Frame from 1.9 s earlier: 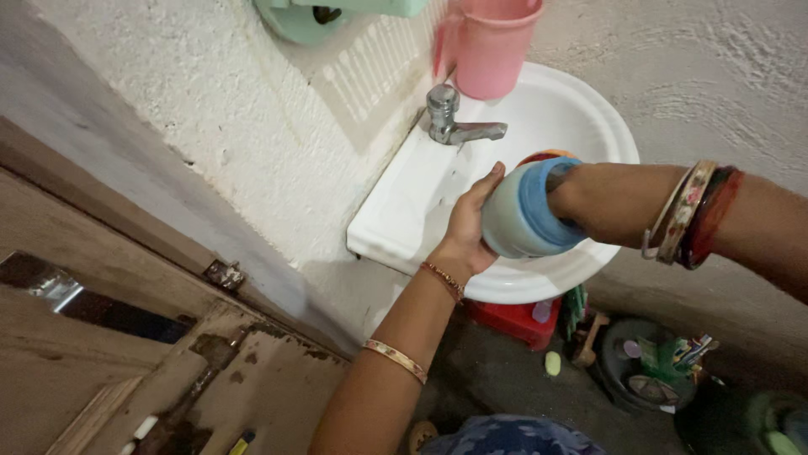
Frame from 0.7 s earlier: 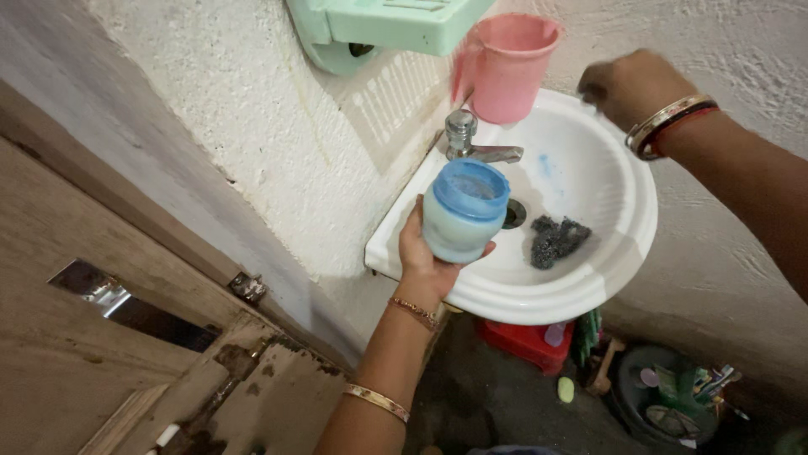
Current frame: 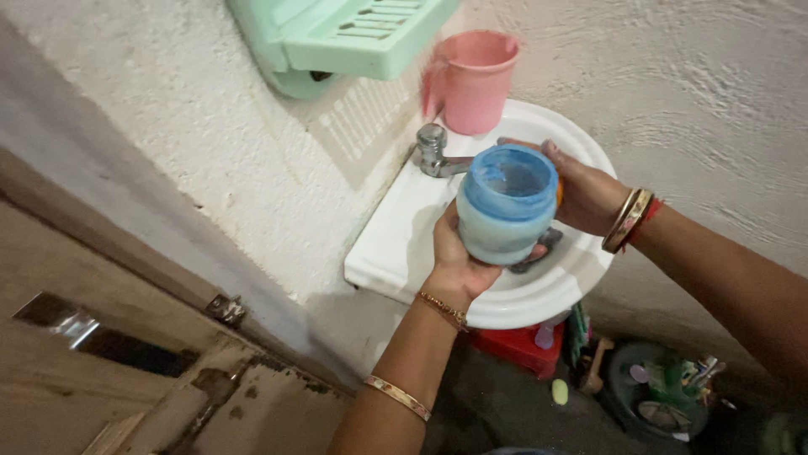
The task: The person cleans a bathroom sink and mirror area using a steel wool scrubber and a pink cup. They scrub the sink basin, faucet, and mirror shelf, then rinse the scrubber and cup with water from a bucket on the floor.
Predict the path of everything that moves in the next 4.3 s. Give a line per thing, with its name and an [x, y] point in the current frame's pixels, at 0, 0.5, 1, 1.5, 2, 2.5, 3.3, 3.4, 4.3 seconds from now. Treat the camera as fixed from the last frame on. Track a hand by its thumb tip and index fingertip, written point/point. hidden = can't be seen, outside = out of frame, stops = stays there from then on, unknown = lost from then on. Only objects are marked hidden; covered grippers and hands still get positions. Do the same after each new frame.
pale blue plastic jar: [506, 206] [573, 213] [656, 197] [692, 228] [691, 258] [631, 301] [627, 298] [625, 300] hidden
orange jar lid: [558, 193] [625, 173] [714, 161] [761, 213] [722, 232] [643, 290] [637, 286] [635, 289] hidden
left hand: [462, 189]/[509, 177] [526, 177]/[574, 181] [584, 171]/[604, 167] [632, 183]/[665, 189] [663, 237]/[646, 230] [616, 281]/[605, 276] [615, 276]/[604, 268] [615, 277]/[603, 270] [676, 255]/[668, 218]
right hand: [547, 140]/[500, 147] [613, 193]/[582, 143] [690, 163]/[674, 134] [726, 240]/[726, 178] [702, 243]/[706, 213] [629, 299]/[645, 271] [631, 289]/[643, 278] [631, 294]/[639, 282] [663, 246]/[665, 223]

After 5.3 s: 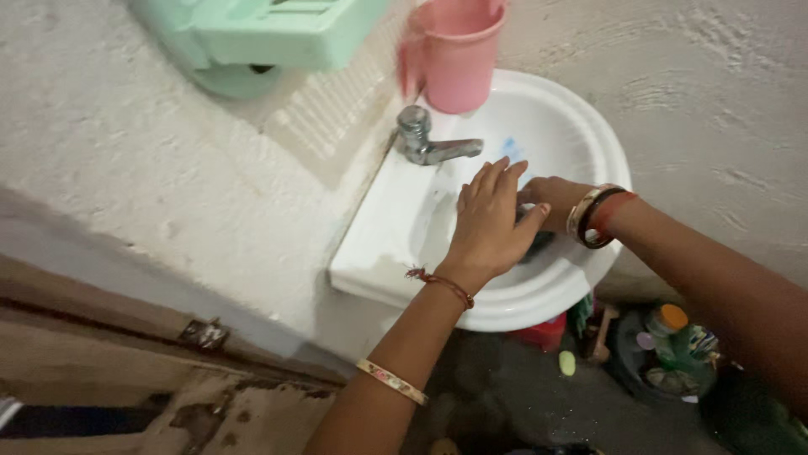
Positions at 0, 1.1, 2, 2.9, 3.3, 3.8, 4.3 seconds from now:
steel wool scrubber: [533, 230] [518, 140] [488, 239] [496, 218] [499, 209] [560, 172] [546, 129]
left hand: [542, 211]/[519, 164] [498, 170]/[491, 116] [492, 164]/[492, 120] [488, 158]/[501, 115] [492, 160]/[507, 119] [490, 159]/[503, 116] [487, 163]/[498, 120]
right hand: [530, 222]/[515, 205] [530, 165]/[512, 143] [494, 254]/[473, 234] [483, 187]/[479, 173] [484, 196]/[484, 186] [572, 198]/[563, 192] [546, 154]/[541, 148]

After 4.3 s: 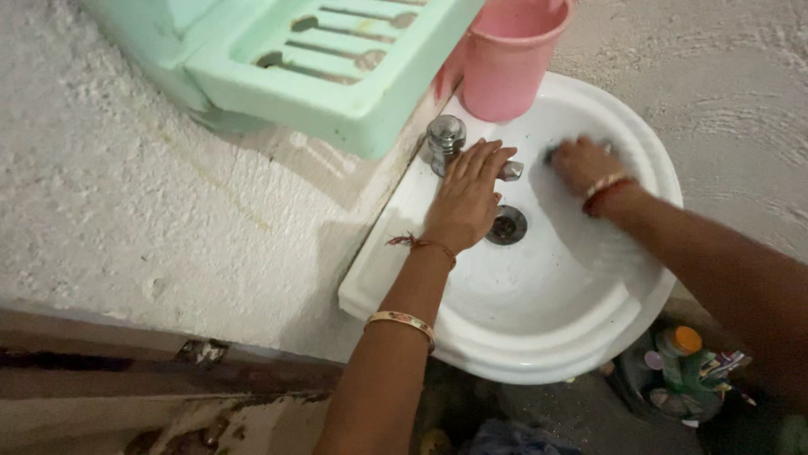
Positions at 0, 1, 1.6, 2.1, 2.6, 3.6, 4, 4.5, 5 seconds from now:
steel wool scrubber: [563, 157] [523, 271] outside outside outside outside outside outside outside
left hand: [494, 196]/[510, 149] [499, 183]/[512, 132] [574, 55]/outside unknown
right hand: [560, 179]/[554, 171] [527, 282]/[511, 275] outside outside outside outside outside outside outside

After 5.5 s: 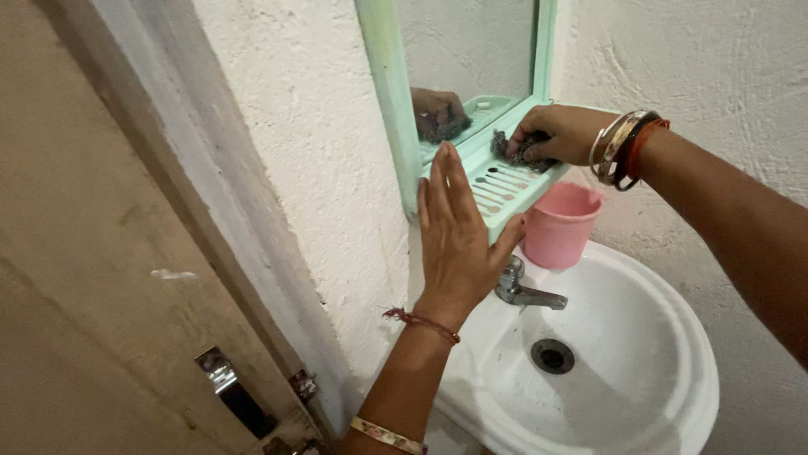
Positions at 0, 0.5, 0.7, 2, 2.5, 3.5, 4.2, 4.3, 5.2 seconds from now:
steel wool scrubber: [523, 150] [521, 151] [511, 224] [587, 149] [572, 160] [495, 220] [475, 219] [463, 217] [455, 224]
left hand: [522, 220]/[445, 150] [506, 229]/[452, 154] [475, 221]/[484, 178] [478, 221]/[492, 195] [470, 223]/[486, 199] [447, 220]/[460, 194] [399, 210]/[400, 198] stops
right hand: [517, 162]/[506, 158] [517, 164]/[503, 144] [508, 236]/[516, 208] [586, 143]/[588, 137] [572, 159]/[575, 151] [491, 226]/[493, 202] [462, 263]/[445, 238] [442, 255]/[429, 235] [450, 255]/[446, 244]

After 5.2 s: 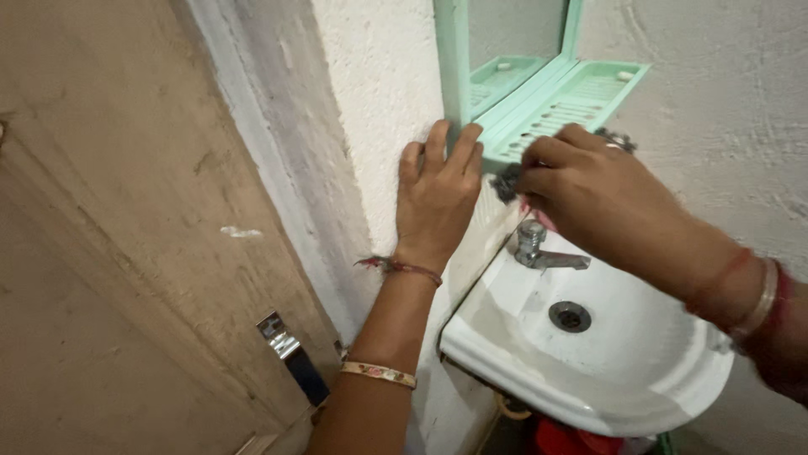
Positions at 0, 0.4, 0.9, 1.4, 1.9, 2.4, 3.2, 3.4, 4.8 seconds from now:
steel wool scrubber: [537, 171] [643, 120] [500, 127] [533, 91] [566, 72] [558, 97] [533, 130] [553, 120] [594, 76]
left hand: [470, 161]/[471, 146] [476, 173]/[471, 152] [499, 168]/[505, 154] [503, 163]/[512, 151] [501, 154]/[513, 149] [497, 159]/[507, 153] [502, 162]/[510, 156] [503, 163]/[513, 155] [559, 178]/[546, 145]
right hand: [530, 202]/[524, 191] [636, 120]/[625, 113] [511, 141]/[497, 131] [545, 104]/[531, 96] [572, 78]/[559, 72] [560, 107]/[555, 100] [549, 137]/[539, 139] [558, 129]/[553, 130] [597, 86]/[583, 80]

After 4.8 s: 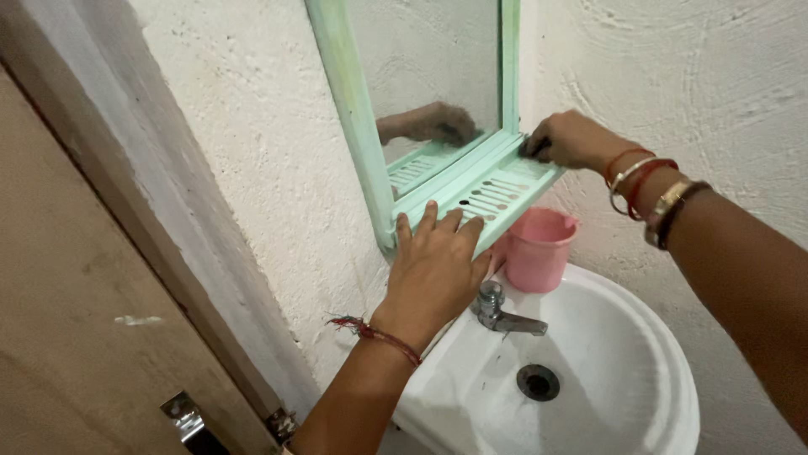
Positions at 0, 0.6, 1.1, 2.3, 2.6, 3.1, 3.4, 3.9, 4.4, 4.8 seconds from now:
steel wool scrubber: [537, 149] [525, 152] [603, 164] hidden hidden [538, 192] [549, 186] hidden hidden hidden
left hand: [489, 256]/[477, 223] [487, 254]/[477, 221] [486, 248]/[480, 217] [478, 245]/[478, 216] [479, 244]/[479, 215] [484, 240]/[481, 210] [497, 233]/[473, 207] [490, 232]/[503, 197] stops
right hand: [539, 158]/[528, 152] [536, 163]/[525, 164] [618, 150]/[601, 145] [489, 224]/[482, 207] [489, 223]/[470, 208] [548, 186]/[543, 170] [562, 191]/[561, 173] [523, 198]/[527, 180] [519, 194]/[511, 181] [522, 181]/[510, 170]

